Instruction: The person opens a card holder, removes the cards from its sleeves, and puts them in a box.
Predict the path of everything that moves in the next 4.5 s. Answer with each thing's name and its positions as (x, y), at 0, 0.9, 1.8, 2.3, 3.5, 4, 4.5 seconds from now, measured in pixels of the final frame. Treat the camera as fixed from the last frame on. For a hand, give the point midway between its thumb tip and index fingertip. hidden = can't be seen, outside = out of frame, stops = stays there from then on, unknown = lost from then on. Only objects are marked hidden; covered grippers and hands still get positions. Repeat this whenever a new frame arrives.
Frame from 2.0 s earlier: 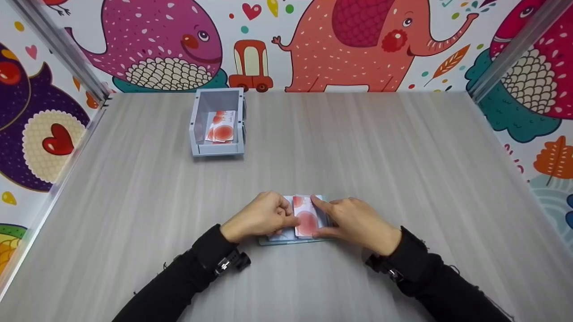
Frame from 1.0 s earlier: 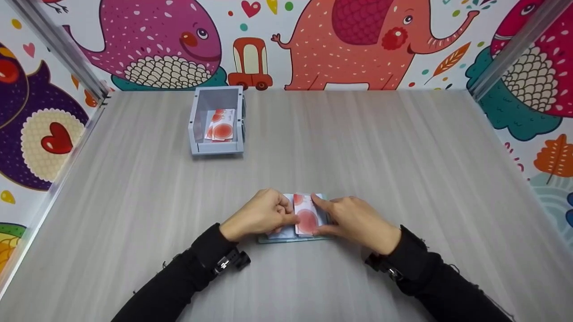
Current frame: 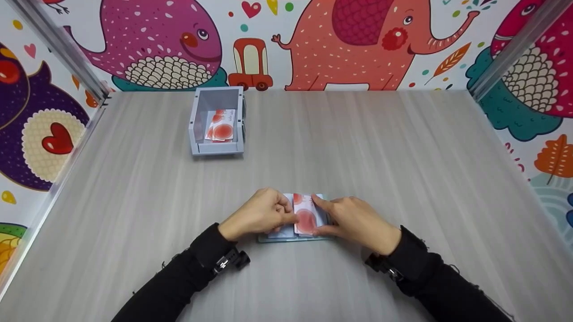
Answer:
white card with red circles: (304, 215) (302, 213) (298, 211) (291, 206) (264, 173) (247, 157) (233, 150)
left hand: (294, 224) (294, 222) (289, 216) (283, 209) (253, 179) (235, 165) (221, 159)

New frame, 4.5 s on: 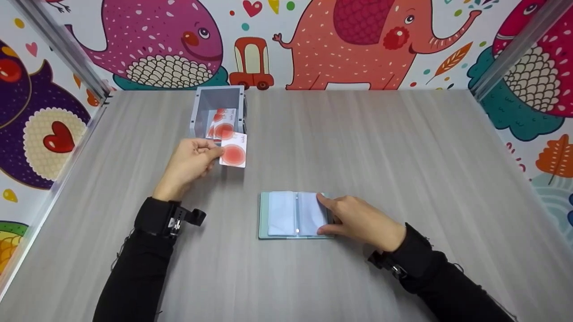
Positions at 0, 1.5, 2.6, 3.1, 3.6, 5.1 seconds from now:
white card with red circles: (234, 149) (223, 141) (220, 124) stops
left hand: (222, 158) (213, 151) (222, 153) (248, 169) (276, 198) (294, 219)

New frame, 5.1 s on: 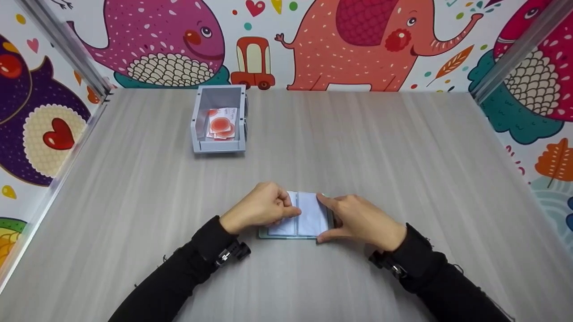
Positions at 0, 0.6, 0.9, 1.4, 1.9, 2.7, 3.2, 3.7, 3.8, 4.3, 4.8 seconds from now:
left hand: (294, 219) (294, 220) (294, 221) (295, 222) (296, 221) (301, 218) (294, 214) (285, 213) (284, 213) (275, 217) (269, 219)

